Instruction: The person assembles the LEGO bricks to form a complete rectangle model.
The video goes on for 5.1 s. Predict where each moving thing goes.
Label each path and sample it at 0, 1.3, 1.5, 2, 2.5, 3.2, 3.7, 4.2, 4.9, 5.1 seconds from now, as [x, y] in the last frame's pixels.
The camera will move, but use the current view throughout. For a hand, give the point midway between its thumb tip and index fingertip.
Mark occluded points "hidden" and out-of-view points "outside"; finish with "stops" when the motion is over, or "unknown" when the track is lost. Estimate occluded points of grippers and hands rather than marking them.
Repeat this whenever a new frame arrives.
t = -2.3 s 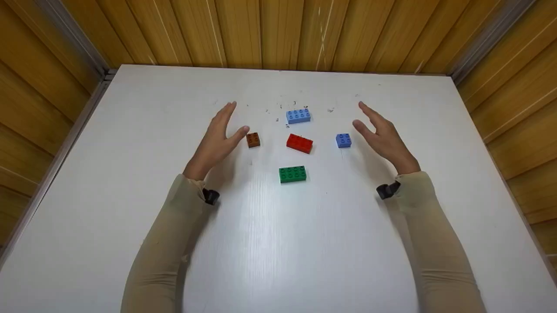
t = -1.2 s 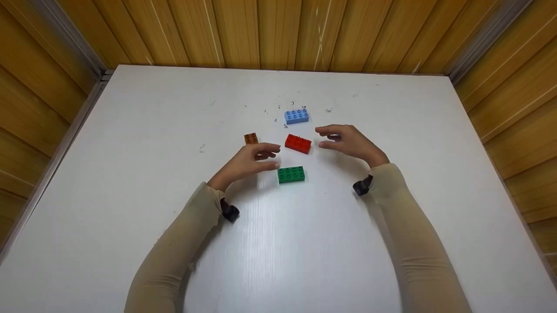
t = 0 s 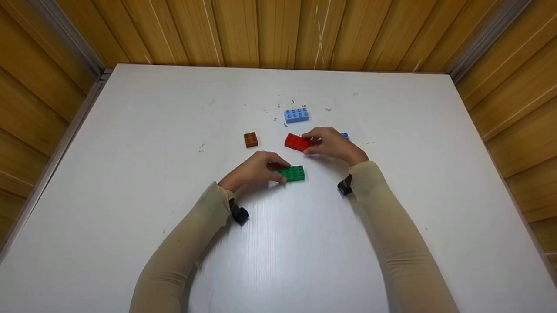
green LEGO brick: [291, 174] [287, 170] [286, 170] [285, 169] [284, 166] [285, 164] stops
red LEGO brick: [298, 143] [303, 149] [304, 149] [306, 151] [309, 152] [311, 155] [311, 157] stops
left hand: [293, 176] [289, 172] [288, 171] [287, 170] [285, 168] [285, 165] stops
right hand: [307, 148] [312, 153] [313, 154] [316, 156] [318, 157] [321, 159] [321, 161] [322, 164] stops

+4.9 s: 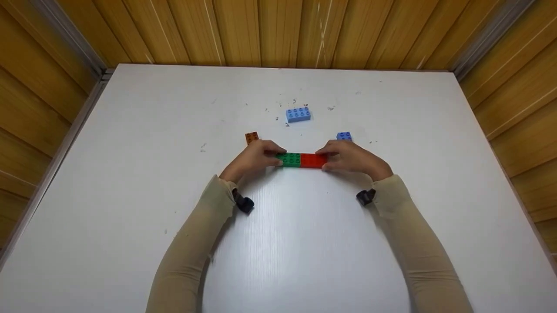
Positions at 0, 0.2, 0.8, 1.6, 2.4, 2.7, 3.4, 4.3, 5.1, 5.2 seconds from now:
right hand: [324, 166] [324, 165] [324, 165] [323, 164] [319, 161] [318, 151] [316, 126] [307, 119] unknown

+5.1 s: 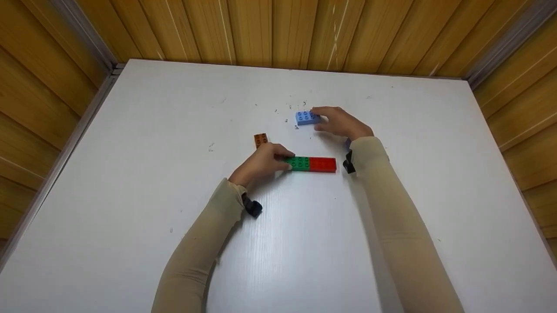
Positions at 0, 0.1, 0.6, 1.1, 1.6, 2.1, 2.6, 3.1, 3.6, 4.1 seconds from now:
long light blue LEGO brick: [308, 117] [308, 117] [309, 118] [310, 120] [310, 125] [309, 128] [313, 132] [315, 134] [319, 137] [318, 140]

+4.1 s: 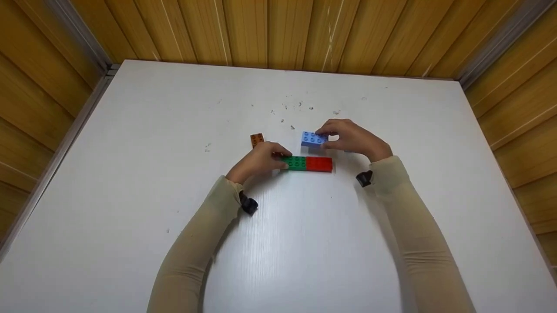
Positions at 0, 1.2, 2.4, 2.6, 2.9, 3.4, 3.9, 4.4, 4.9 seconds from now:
long light blue LEGO brick: [314, 140] [310, 155] [307, 158] stops
right hand: [322, 145] [319, 160] [316, 164] stops

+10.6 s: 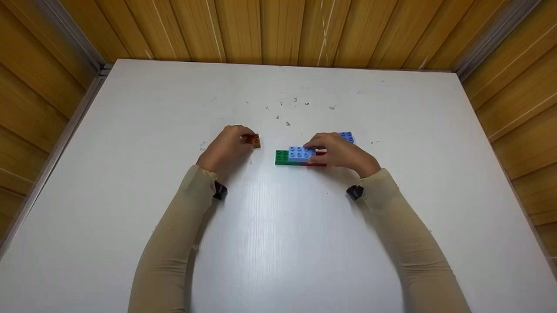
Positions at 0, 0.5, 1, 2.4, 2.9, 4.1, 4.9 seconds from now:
small brown LEGO brick: [254, 141] [256, 144] [259, 147] [274, 150] [278, 152] [282, 153] [282, 154]
left hand: [258, 146] [260, 149] [263, 150] [279, 154] [283, 155] [287, 156] [288, 156]

